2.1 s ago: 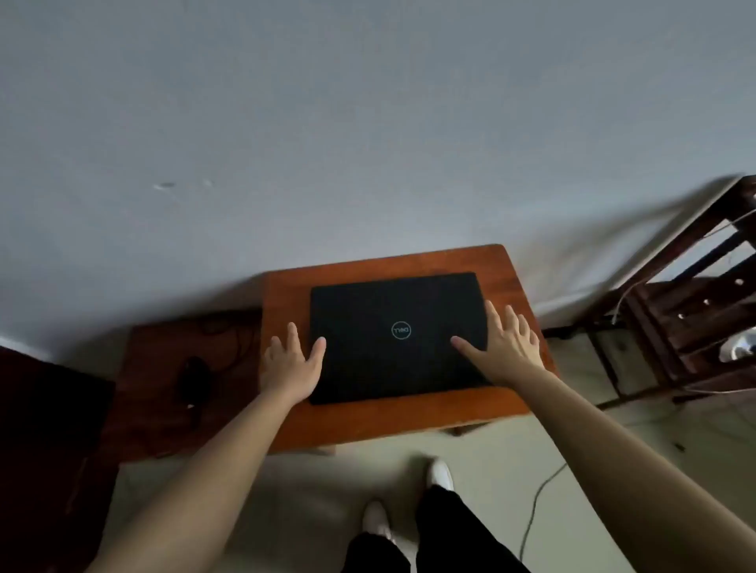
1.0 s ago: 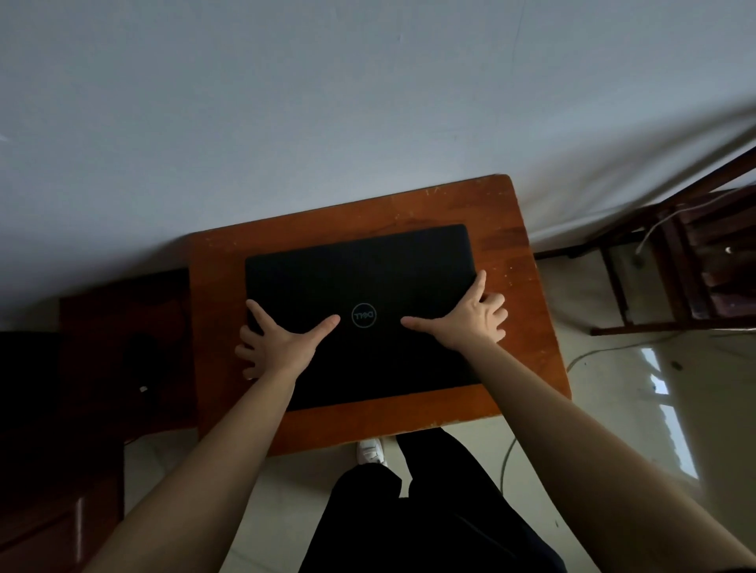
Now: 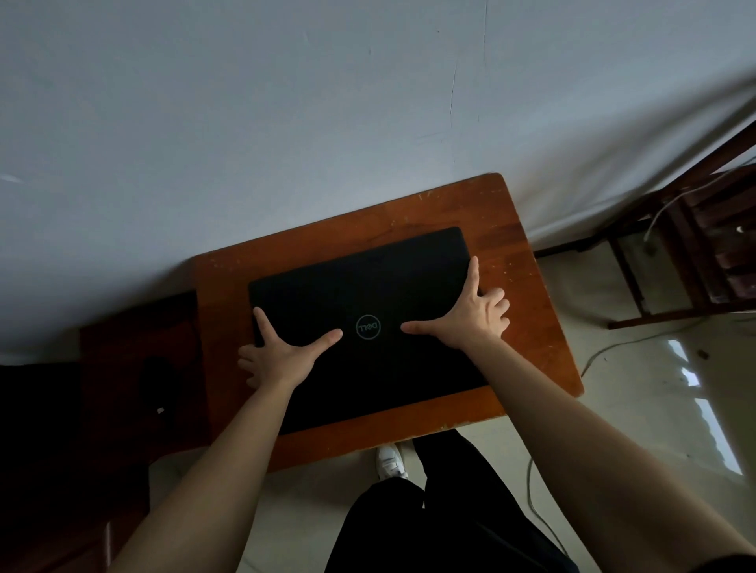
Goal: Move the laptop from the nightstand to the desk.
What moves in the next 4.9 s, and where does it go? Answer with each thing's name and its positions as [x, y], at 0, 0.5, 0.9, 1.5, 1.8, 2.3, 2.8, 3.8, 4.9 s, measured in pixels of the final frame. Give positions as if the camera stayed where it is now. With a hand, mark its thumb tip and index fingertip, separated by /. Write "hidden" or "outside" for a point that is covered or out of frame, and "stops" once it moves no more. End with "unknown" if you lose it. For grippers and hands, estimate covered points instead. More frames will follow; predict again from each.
black Dell laptop: [369, 327] [377, 364] [479, 433] outside outside outside outside outside outside
left hand: [341, 328]/[256, 308] [318, 336]/[253, 333] [363, 323]/[366, 329] outside outside outside outside outside outside
right hand: [400, 325]/[478, 257] [432, 348]/[494, 330] [670, 412]/[608, 432] outside outside outside unknown

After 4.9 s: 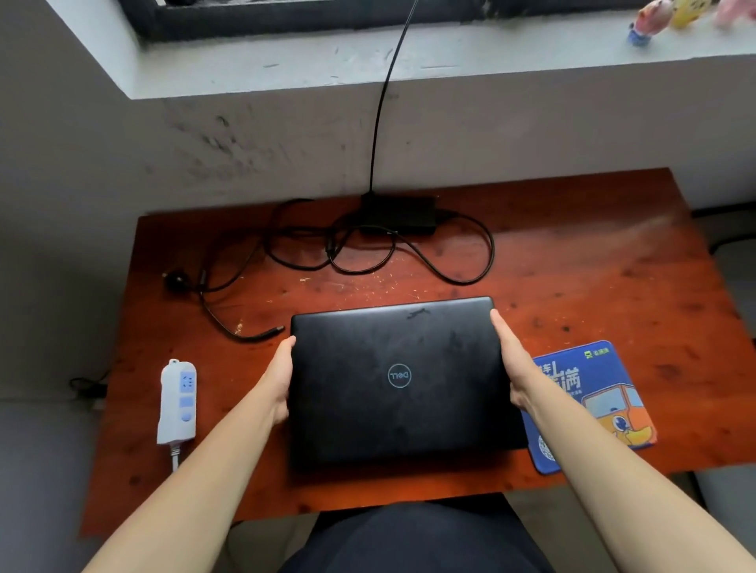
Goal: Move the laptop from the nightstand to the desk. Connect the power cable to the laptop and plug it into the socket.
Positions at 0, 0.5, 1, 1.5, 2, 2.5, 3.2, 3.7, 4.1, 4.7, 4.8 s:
left hand: [300, 336]/[323, 357] [302, 339]/[326, 356] [306, 335]/[316, 353] [329, 359]/[291, 358] [340, 372]/[291, 358] [273, 363]/[247, 340] [261, 354]/[265, 344] [268, 352]/[278, 341] [268, 345]/[278, 333] [276, 335]/[286, 327] [277, 335]/[288, 326]
right hand: [488, 307]/[467, 332] [482, 308]/[481, 326] [470, 317]/[500, 333] [437, 327]/[478, 314] [448, 354]/[511, 331] [346, 345]/[372, 291] [333, 367]/[375, 314] [296, 409]/[325, 328] stops

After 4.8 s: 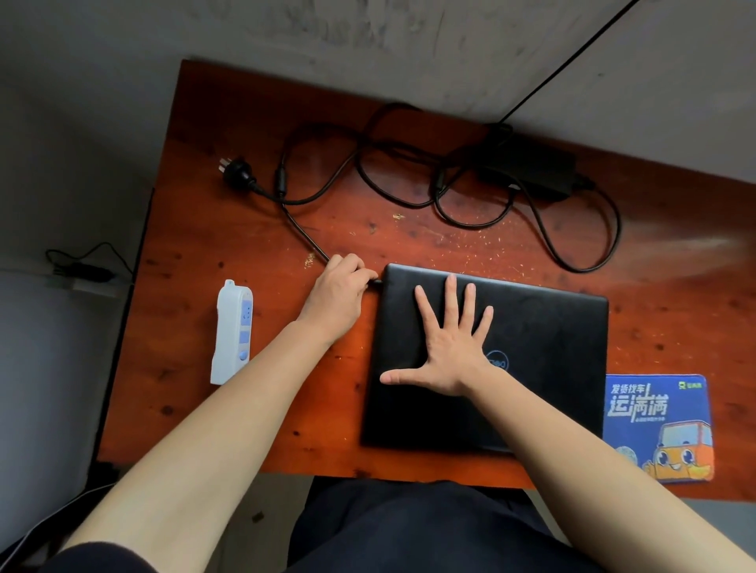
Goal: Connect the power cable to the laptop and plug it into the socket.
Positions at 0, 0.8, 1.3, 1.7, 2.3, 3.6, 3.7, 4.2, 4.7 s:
black laptop power cable with adapter: [439, 176] [441, 174] [441, 174] [441, 174] [441, 174] [473, 203] stops
white power strip with blue sockets: [232, 332] [232, 332] [232, 332] [232, 332] [233, 319] [277, 401] [281, 413] [276, 400] [269, 385]
left hand: [360, 280]/[371, 271] [343, 264]/[344, 277] [345, 281]/[331, 277] [314, 348]/[261, 312] [263, 330]/[227, 285] [289, 413]/[237, 365] [292, 422]/[242, 374] [319, 428]/[261, 378] [293, 426]/[265, 383]
right hand: [380, 376]/[420, 286] [383, 376]/[423, 285] [424, 339]/[434, 280] [415, 317]/[419, 256] [296, 255]/[298, 187] [388, 334]/[369, 376] [396, 346]/[367, 381] [365, 393]/[357, 416] [331, 412]/[326, 395]

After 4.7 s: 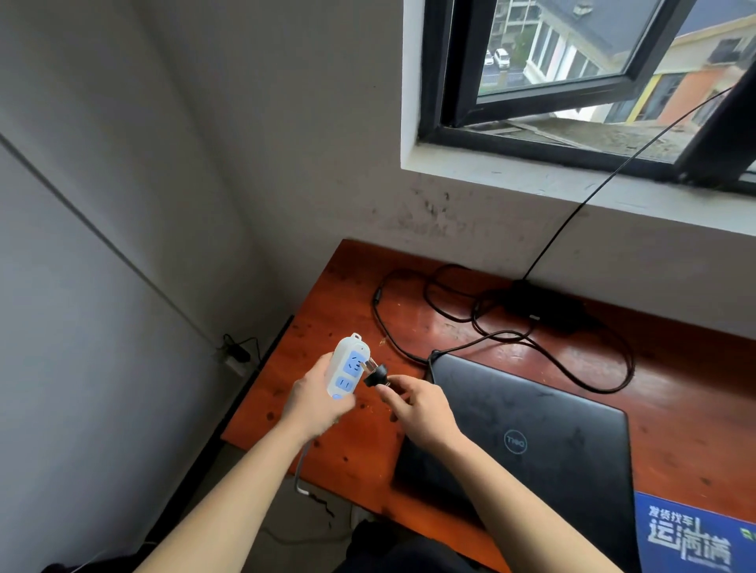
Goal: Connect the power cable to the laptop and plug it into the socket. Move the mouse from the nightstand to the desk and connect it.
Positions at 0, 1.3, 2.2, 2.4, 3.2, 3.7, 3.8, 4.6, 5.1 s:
black laptop power cable with adapter: [481, 304] [480, 304] [479, 298] [477, 299] [457, 302] [457, 302] [457, 302] [457, 302] hidden
white power strip with blue sockets: [347, 367] [355, 369] [353, 365] [349, 361] [340, 349] [342, 341] [339, 341] [326, 439] hidden
left hand: [353, 397]/[346, 366] [351, 398]/[341, 368] [347, 394]/[338, 371] [346, 392]/[337, 369] [344, 369]/[331, 352] [348, 358]/[331, 333] [344, 352]/[325, 327] outside unknown
right hand: [377, 384]/[376, 382] [373, 376]/[390, 376] [370, 368]/[388, 372] [364, 368]/[381, 368] [408, 437]/[429, 382] [413, 422]/[431, 378] [421, 402]/[437, 365] [163, 531]/[157, 439] unknown

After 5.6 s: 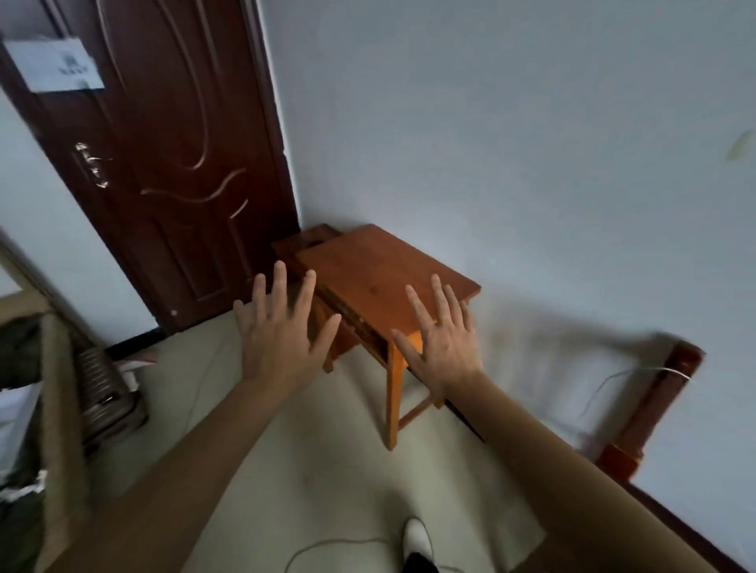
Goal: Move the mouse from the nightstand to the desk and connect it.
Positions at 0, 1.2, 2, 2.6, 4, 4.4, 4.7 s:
black wired mouse: hidden hidden [314, 245] [314, 245] [284, 216] [284, 166] [281, 149]
left hand: [333, 317]/[307, 277] [218, 158]/[207, 144] [273, 176]/[276, 166] [290, 208]/[302, 200] [277, 222]/[287, 212] [277, 173]/[286, 160] [275, 157]/[283, 141]
right hand: [394, 327]/[411, 286] [260, 169]/[271, 155] [302, 185]/[316, 176] [298, 225]/[315, 221] [294, 239]/[294, 244] [295, 188]/[296, 194] [285, 180]/[286, 185]

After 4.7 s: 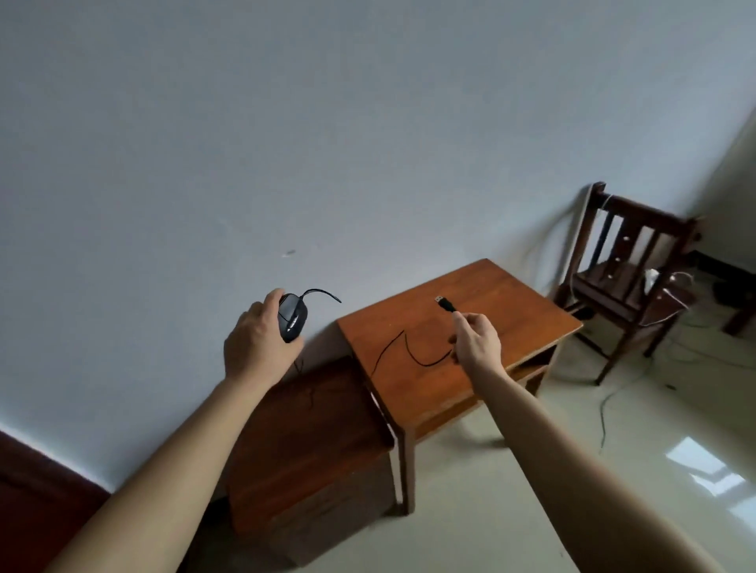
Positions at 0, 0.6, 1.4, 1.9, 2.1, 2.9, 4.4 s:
black wired mouse: [289, 318] [684, 272] outside outside outside outside outside
left hand: [301, 340]/[284, 300] [691, 294]/[679, 249] outside outside outside outside outside
right hand: [458, 311]/[455, 319] outside outside outside outside outside outside

